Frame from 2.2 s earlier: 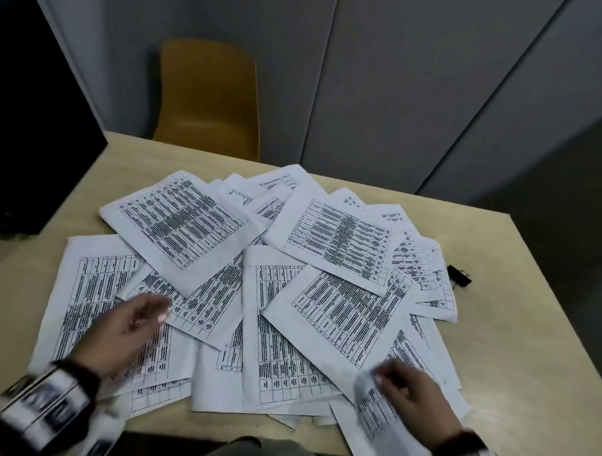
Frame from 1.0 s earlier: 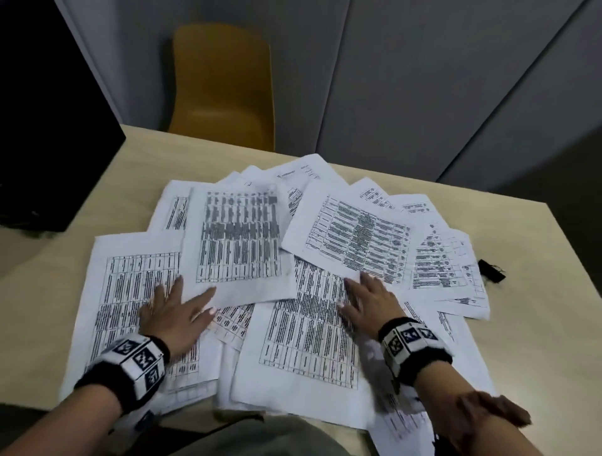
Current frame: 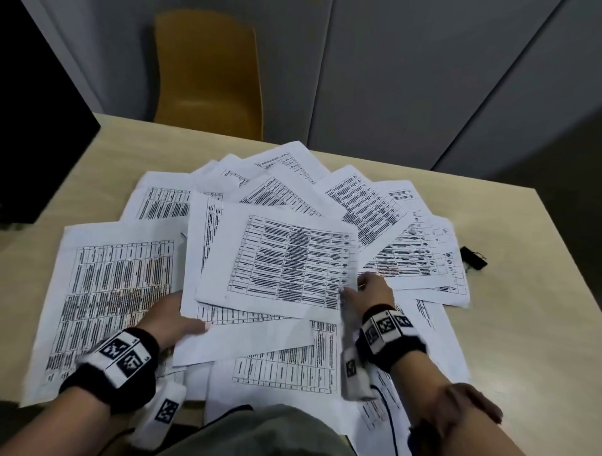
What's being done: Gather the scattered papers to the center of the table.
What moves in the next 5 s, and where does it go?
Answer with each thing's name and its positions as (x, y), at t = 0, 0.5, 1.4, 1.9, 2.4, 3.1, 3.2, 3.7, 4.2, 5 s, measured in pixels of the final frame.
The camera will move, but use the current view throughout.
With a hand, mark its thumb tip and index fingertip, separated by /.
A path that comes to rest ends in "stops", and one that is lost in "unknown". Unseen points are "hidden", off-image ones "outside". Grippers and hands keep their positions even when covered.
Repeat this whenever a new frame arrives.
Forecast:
printed paper sheets: (287, 263) (269, 295) (259, 311) (239, 314) (236, 314) (241, 317) (242, 312) (246, 315) (245, 318) (242, 317)
printed paper sheet: (221, 301) (202, 274) (233, 209) (237, 209) (235, 213) (237, 218) (233, 218) (240, 220) stops
printed paper sheet: (362, 209) (362, 209) (362, 209) (362, 209) (339, 203) (341, 236) (348, 244) (322, 268) (331, 267) (331, 269)
printed paper sheet: (409, 252) (409, 252) (409, 252) (409, 252) (409, 252) (409, 252) (409, 252) (409, 252) (364, 238) (361, 277)
left hand: (206, 329)/(204, 305) (193, 317)/(192, 299) (194, 307)/(196, 289) (192, 310)/(189, 294) (187, 313)/(180, 297) (190, 310)/(183, 298) (194, 310)/(189, 299) (198, 306)/(189, 293) (197, 310)/(184, 290) (199, 311)/(188, 295)
right hand: (343, 286)/(355, 289) (346, 305)/(359, 311) (329, 308)/(344, 303) (350, 276)/(363, 275) (338, 248)/(361, 256) (335, 314)/(338, 315) (337, 315)/(341, 316) (325, 337)/(329, 340) (399, 274)/(435, 287) (376, 299)/(379, 284)

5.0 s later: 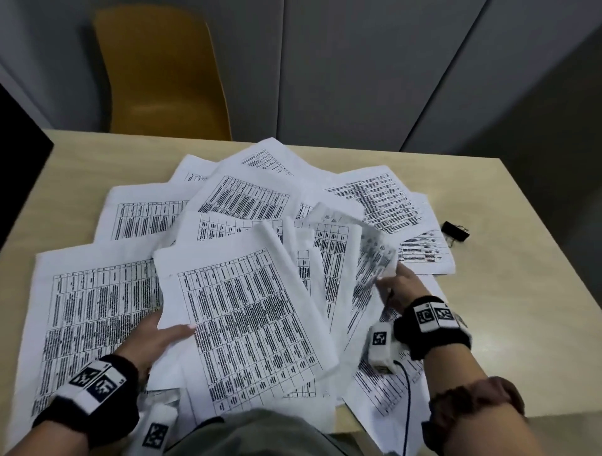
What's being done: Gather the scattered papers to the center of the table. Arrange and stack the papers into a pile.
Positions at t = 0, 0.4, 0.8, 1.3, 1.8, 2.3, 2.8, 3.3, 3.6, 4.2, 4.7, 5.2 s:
printed paper sheets: (246, 324) (253, 325) (269, 321) (269, 317) (272, 306) (278, 291) (283, 273) (276, 279) (279, 279) (276, 284) (275, 284) (273, 289)
printed paper sheet: (230, 228) (234, 219) (256, 215) (261, 222) (259, 211) hidden hidden hidden hidden hidden hidden hidden
printed paper sheets: (94, 324) (94, 324) (94, 324) (94, 324) (94, 324) (94, 324) (105, 342) (122, 339) (136, 338) (123, 318) (88, 309) outside
printed paper sheet: (334, 263) (331, 249) hidden hidden hidden hidden hidden hidden hidden hidden hidden hidden
printed paper sheet: (369, 268) (338, 241) hidden hidden hidden hidden hidden hidden hidden hidden hidden hidden
left hand: (201, 325)/(184, 311) (209, 320)/(197, 300) (213, 303)/(208, 293) (198, 246)/(177, 247) (203, 260)/(188, 264) (189, 320)/(203, 306) (116, 312)/(88, 286) (115, 322)/(60, 298) (132, 310)/(112, 302) (105, 290)/(106, 286) (58, 263)/(64, 270) outside
right hand: (374, 285)/(375, 269) (308, 295)/(338, 273) (307, 307)/(319, 299) (312, 308)/(320, 303) (313, 304)/(321, 298) (317, 299)/(330, 291) (325, 287)/(332, 283) (315, 292)/(321, 291) (316, 292)/(323, 287) (316, 293)/(323, 289) stops

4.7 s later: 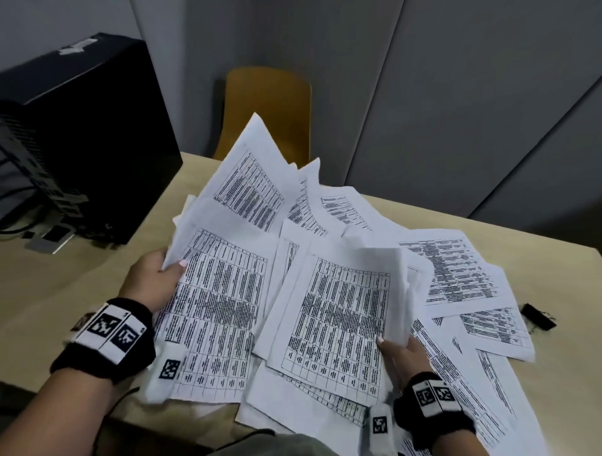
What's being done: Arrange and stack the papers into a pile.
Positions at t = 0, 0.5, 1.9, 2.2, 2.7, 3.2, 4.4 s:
printed paper sheets: (339, 322) (335, 327) (389, 313) (395, 299) (388, 314) (390, 316) (366, 310)
printed paper sheets: (214, 301) (204, 216) (327, 333) (337, 318) (336, 342) (328, 341) (310, 341)
left hand: (184, 258)/(185, 264) (147, 173)/(149, 197) (283, 297)/(273, 286) (276, 288)/(275, 284) (281, 315)/(274, 293) (268, 321)/(274, 306) (260, 314)/(259, 303)
right hand: (377, 343)/(386, 342) (377, 347)/(386, 343) (372, 360)/(373, 346) (384, 348)/(369, 336) (393, 353)/(395, 339) (404, 344)/(410, 341) (415, 363)/(447, 345)

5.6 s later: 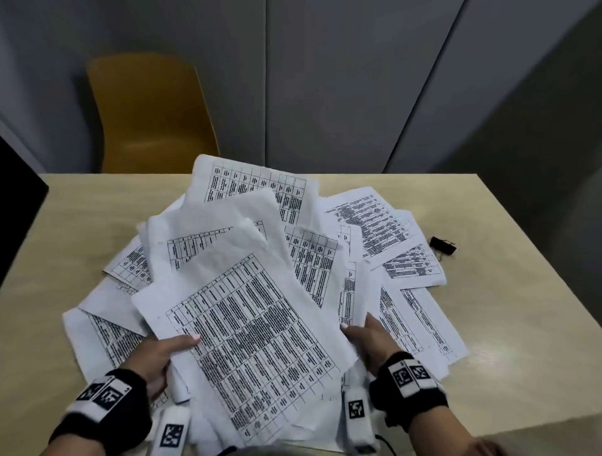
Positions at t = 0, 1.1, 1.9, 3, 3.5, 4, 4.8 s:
printed paper sheets: (310, 268) (295, 282) (291, 277) (295, 283) (292, 282) hidden hidden
printed paper sheets: (252, 340) (241, 356) (236, 351) (241, 351) (247, 346) (200, 341) (180, 309)
printed paper sheets: (372, 224) (363, 218) (357, 248) (387, 238) (458, 150) (350, 253) (274, 314)
left hand: (208, 342)/(203, 325) (199, 347)/(187, 335) (198, 350)/(193, 351) (197, 349)/(192, 340) (200, 342)/(180, 324) (196, 348)/(193, 339) (201, 350)/(198, 332)
right hand: (335, 332)/(334, 320) (359, 252)/(368, 261) (325, 292)/(346, 295) (393, 274)/(395, 279) (463, 195)/(453, 211) (375, 273)/(371, 276) (339, 288)/(328, 295)

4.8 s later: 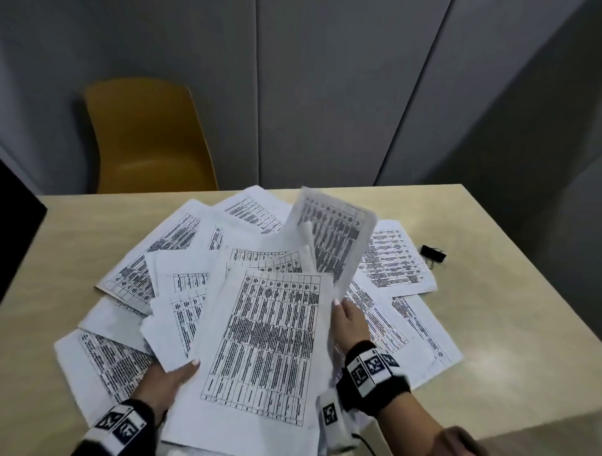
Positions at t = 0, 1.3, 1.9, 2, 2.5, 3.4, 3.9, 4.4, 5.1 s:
printed paper sheets: (179, 324) (168, 323) (166, 322) (167, 322) (169, 322) (169, 326) (170, 318) (176, 323) hidden
printed paper sheets: (273, 324) (251, 334) (250, 332) (250, 331) (251, 332) (251, 334) (252, 333) hidden hidden
printed paper sheets: (393, 259) (375, 250) (392, 255) (389, 263) (385, 276) (392, 273) (447, 191) (274, 322) (246, 334)
printed paper sheet: (425, 334) (425, 334) (425, 334) (425, 334) (425, 334) (425, 334) (425, 334) (425, 334) (384, 317)
left hand: (200, 365)/(197, 347) (196, 363)/(197, 352) (197, 357)/(194, 346) (199, 357)/(194, 345) (200, 359)/(197, 357) (200, 363)/(196, 353) (196, 364)/(190, 353) (204, 343)/(197, 348) (197, 365)/(189, 346)
right hand: (335, 298)/(325, 305) (398, 274)/(425, 292) (411, 288)/(412, 290) (411, 296)/(413, 296) (360, 320)/(395, 317) (407, 311)/(410, 312) (457, 254)/(448, 261) (318, 318)/(317, 331) (370, 306)/(380, 299)

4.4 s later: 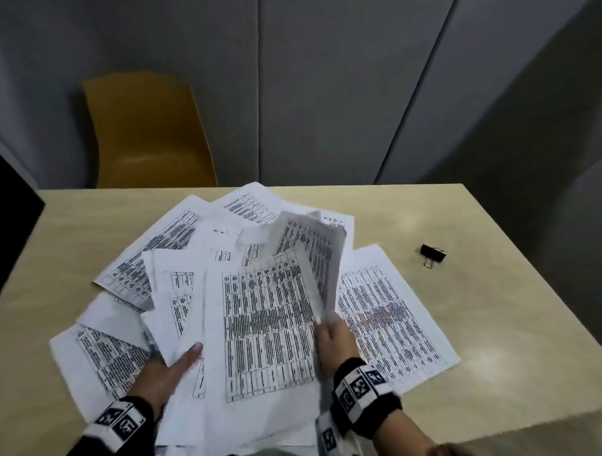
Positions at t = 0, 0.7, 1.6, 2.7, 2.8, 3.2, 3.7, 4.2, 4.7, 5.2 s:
printed paper sheets: (273, 320) (244, 331) (232, 323) (217, 315) (217, 314) (220, 317) (222, 317) (225, 318) (236, 325) (240, 326)
printed paper sheet: (386, 322) (384, 316) (366, 311) (406, 228) (381, 241) (340, 276) hidden hidden hidden hidden
printed paper sheets: (334, 226) (334, 226) (334, 226) (334, 226) (334, 226) (334, 226) (334, 226) (325, 225) (360, 265) (390, 266)
left hand: (203, 340)/(195, 345) (195, 362)/(188, 343) (187, 359)/(189, 347) (184, 356)/(183, 345) (186, 356)/(185, 346) (188, 353)/(186, 352) (183, 358)/(184, 358) (183, 357)/(185, 349) (190, 357)/(191, 347) (194, 356)/(190, 343)
right hand: (317, 317)/(316, 329) (369, 305)/(380, 298) (358, 343)/(366, 338) (403, 268)/(407, 271) (380, 281)/(386, 281) (328, 295)/(367, 288) (325, 280)/(356, 284) (325, 279)/(341, 283) (375, 314)/(379, 305) (431, 300)/(426, 291)

